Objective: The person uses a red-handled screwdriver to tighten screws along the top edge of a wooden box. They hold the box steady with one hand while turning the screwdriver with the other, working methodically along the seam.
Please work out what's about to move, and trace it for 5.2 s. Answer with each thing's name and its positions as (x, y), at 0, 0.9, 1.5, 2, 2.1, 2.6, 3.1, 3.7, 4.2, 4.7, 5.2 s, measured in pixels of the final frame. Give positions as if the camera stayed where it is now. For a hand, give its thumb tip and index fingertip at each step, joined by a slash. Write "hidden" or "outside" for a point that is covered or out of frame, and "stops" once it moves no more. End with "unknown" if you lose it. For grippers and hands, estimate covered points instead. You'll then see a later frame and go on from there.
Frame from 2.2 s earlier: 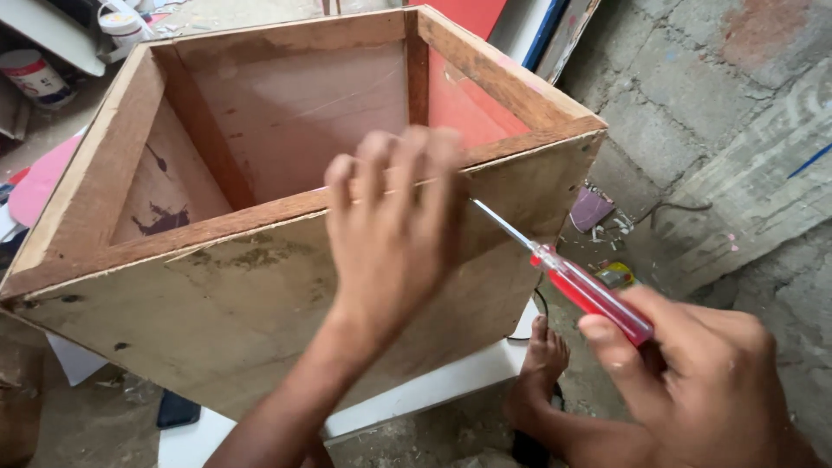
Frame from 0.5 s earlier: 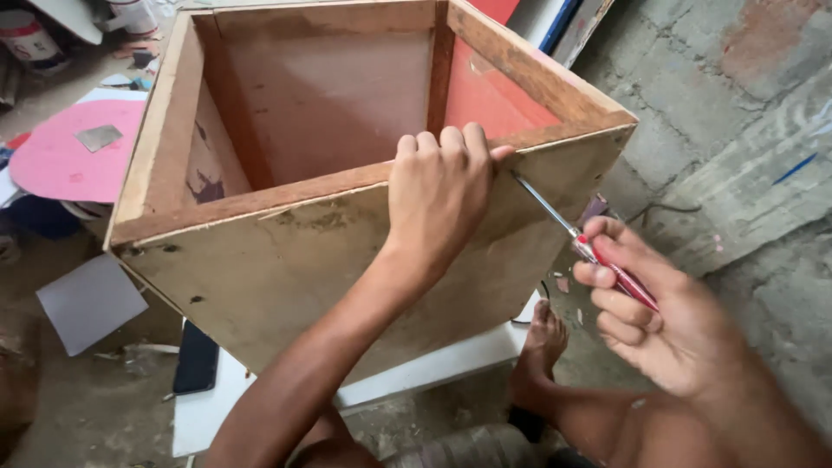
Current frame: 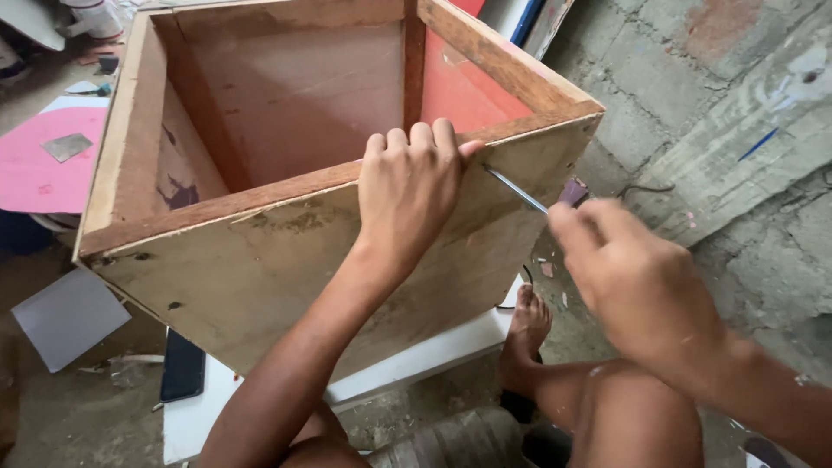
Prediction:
red-handled screwdriver: (549, 213) (566, 252) (566, 245) (558, 242) (559, 240) (562, 238) (556, 236) (555, 234) (543, 227) (538, 226) (559, 239)
left hand: (481, 142)/(436, 159) (487, 150)/(445, 162) (490, 155)/(443, 165) (490, 154)/(442, 165) (490, 154)/(443, 164) (488, 154)/(443, 156) (487, 154)/(442, 155) (485, 149)/(440, 161) (451, 136)/(441, 163) (448, 142)/(443, 159) (474, 136)/(448, 157)
right hand: (569, 248)/(555, 214) (564, 258)/(571, 232) (574, 259)/(576, 237) (576, 262)/(560, 241) (575, 260)/(561, 238) (562, 254)/(577, 234) (556, 245)/(572, 236) (551, 246)/(565, 224) (553, 250)/(528, 227) (542, 237)/(536, 218) (577, 227)/(547, 220)

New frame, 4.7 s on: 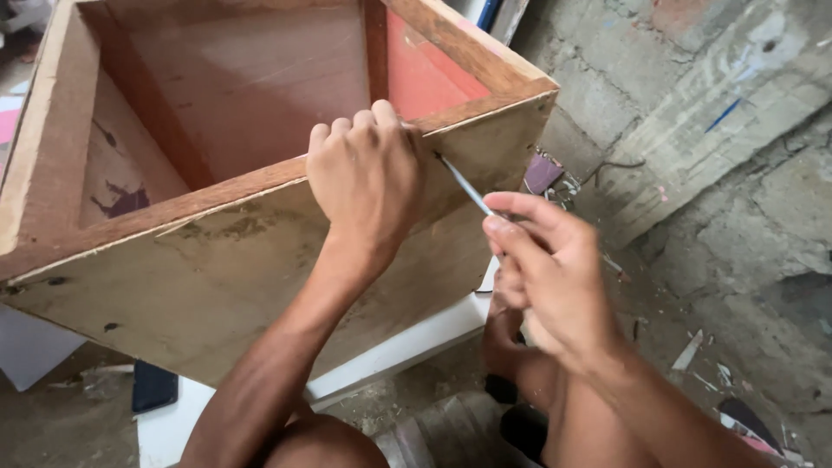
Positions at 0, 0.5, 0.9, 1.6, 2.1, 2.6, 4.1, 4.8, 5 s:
red-handled screwdriver: (489, 213) (510, 225) (517, 246) (525, 157) (534, 191) (537, 206) (506, 216) stops
left hand: (392, 130)/(389, 148) (418, 122)/(393, 146) (423, 153)/(431, 144) (445, 144)/(436, 143) (429, 149)/(424, 142) (427, 142)/(419, 142) (418, 153)/(418, 144) (516, 228)/(518, 215) (513, 241)/(519, 220)
right hand: (492, 224)/(486, 205) (527, 212)/(498, 207) (519, 268)/(509, 232) (510, 179)/(513, 160) (545, 231)/(531, 209) (560, 229)/(536, 208) (505, 236)/(517, 221) (522, 274)/(547, 249) (532, 283)/(553, 255)

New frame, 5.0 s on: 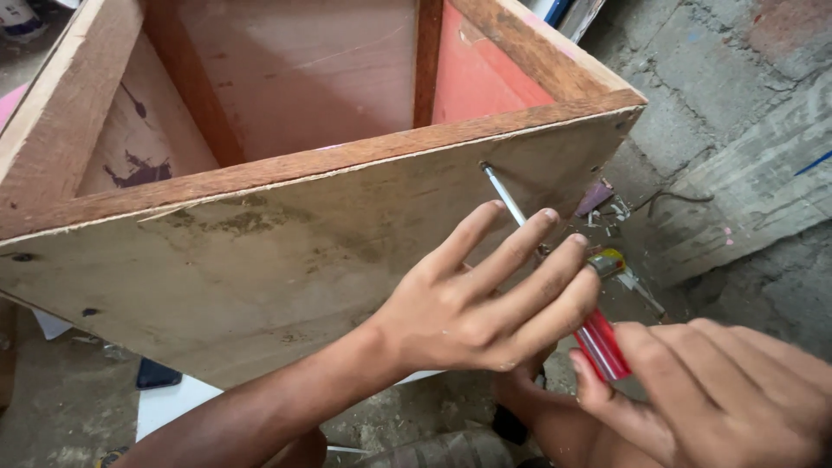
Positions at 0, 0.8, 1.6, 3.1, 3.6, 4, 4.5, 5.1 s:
red-handled screwdriver: (556, 266) (555, 268) (551, 270) (565, 270) (556, 268) (569, 265) (562, 273) (558, 284)
left hand: (574, 314)/(585, 282) (578, 306)/(583, 301) (573, 310)/(564, 306) (496, 189)/(495, 148) (465, 167)/(489, 163) (469, 179)/(497, 169) (473, 177)/(498, 163) (478, 177)/(496, 166)
right hand: (586, 362)/(620, 329) (572, 376)/(625, 340) (594, 368)/(616, 366) (635, 328)/(650, 375) (606, 340)/(625, 323) (666, 327)/(667, 378) (590, 330)/(620, 317) (566, 337)/(598, 281)

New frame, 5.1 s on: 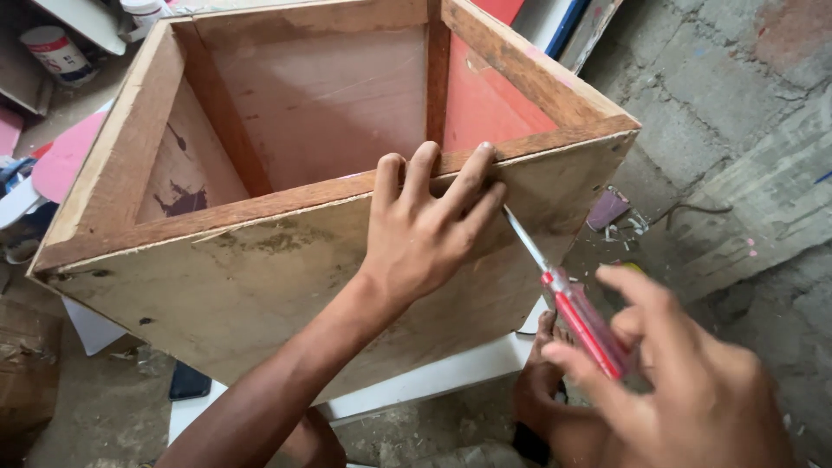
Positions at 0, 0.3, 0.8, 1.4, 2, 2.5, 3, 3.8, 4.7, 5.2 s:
red-handled screwdriver: (560, 287) (555, 279) (562, 282) (552, 256) (551, 254) (543, 259) (546, 254) (561, 284) (542, 269) (567, 268)
left hand: (482, 191)/(498, 180) (472, 171)/(497, 138) (472, 203)/(445, 174) (467, 196)/(425, 188) (473, 198)/(427, 187) (471, 195)/(428, 185) (476, 189)/(443, 178) (483, 201)/(437, 184) (463, 196)/(429, 192) (477, 201)/(432, 195)
right hand: (569, 336)/(598, 283) (556, 314)/(572, 280) (559, 326)/(559, 265) (576, 310)/(549, 252) (578, 305)/(545, 255) (562, 295)/(527, 253) (548, 278)/(537, 240) (569, 287)/(551, 278) (549, 287)/(524, 253) (555, 275)/(546, 246)

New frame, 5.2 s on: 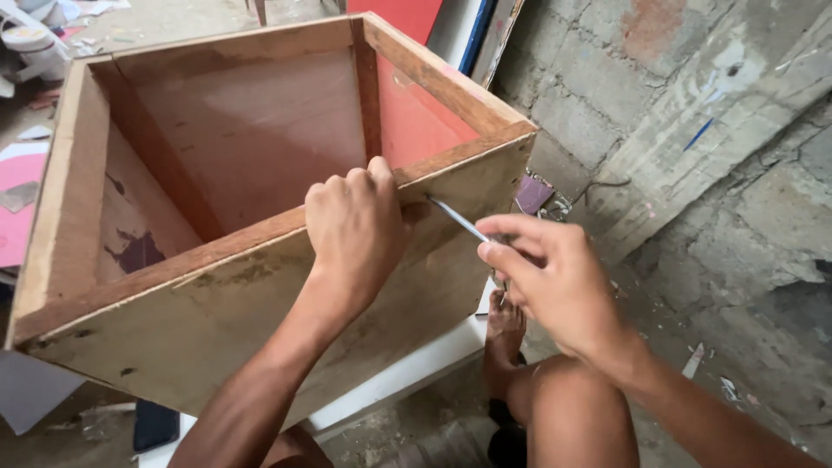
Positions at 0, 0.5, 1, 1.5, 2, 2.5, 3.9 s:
red-handled screwdriver: (494, 244) (490, 264) (505, 253) (495, 256) (491, 248) (489, 248) (484, 248)
right hand: (486, 251)/(476, 230) (499, 251)/(488, 265) (509, 276)/(500, 241) (499, 276)/(492, 245) (495, 267)/(476, 243) (487, 262)/(478, 235) (478, 258)/(462, 227)

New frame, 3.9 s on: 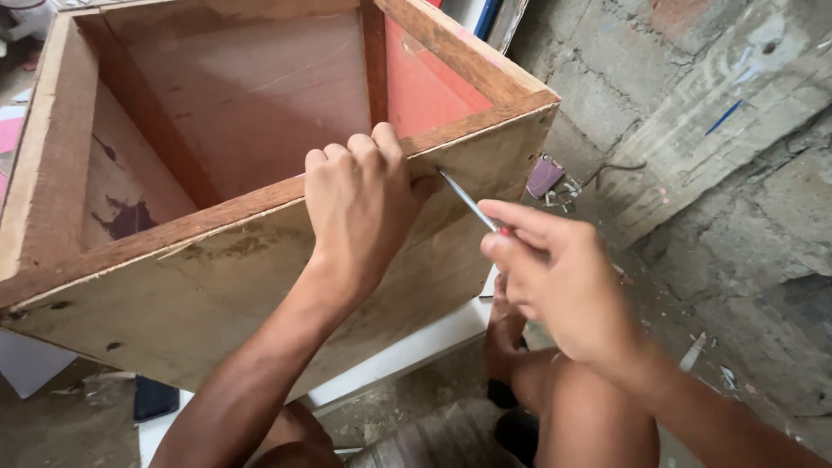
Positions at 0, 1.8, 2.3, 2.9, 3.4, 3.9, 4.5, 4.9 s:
red-handled screwdriver: (502, 231) (523, 213) (519, 216) (508, 226) (517, 220) (515, 223) (506, 220) (506, 222)
right hand: (495, 242)/(479, 208) (549, 243)/(544, 212) (540, 264)/(536, 222) (490, 253)/(522, 235) (542, 277)/(551, 228) (552, 280)/(560, 259) (543, 292)/(564, 281) (547, 276)/(566, 263)

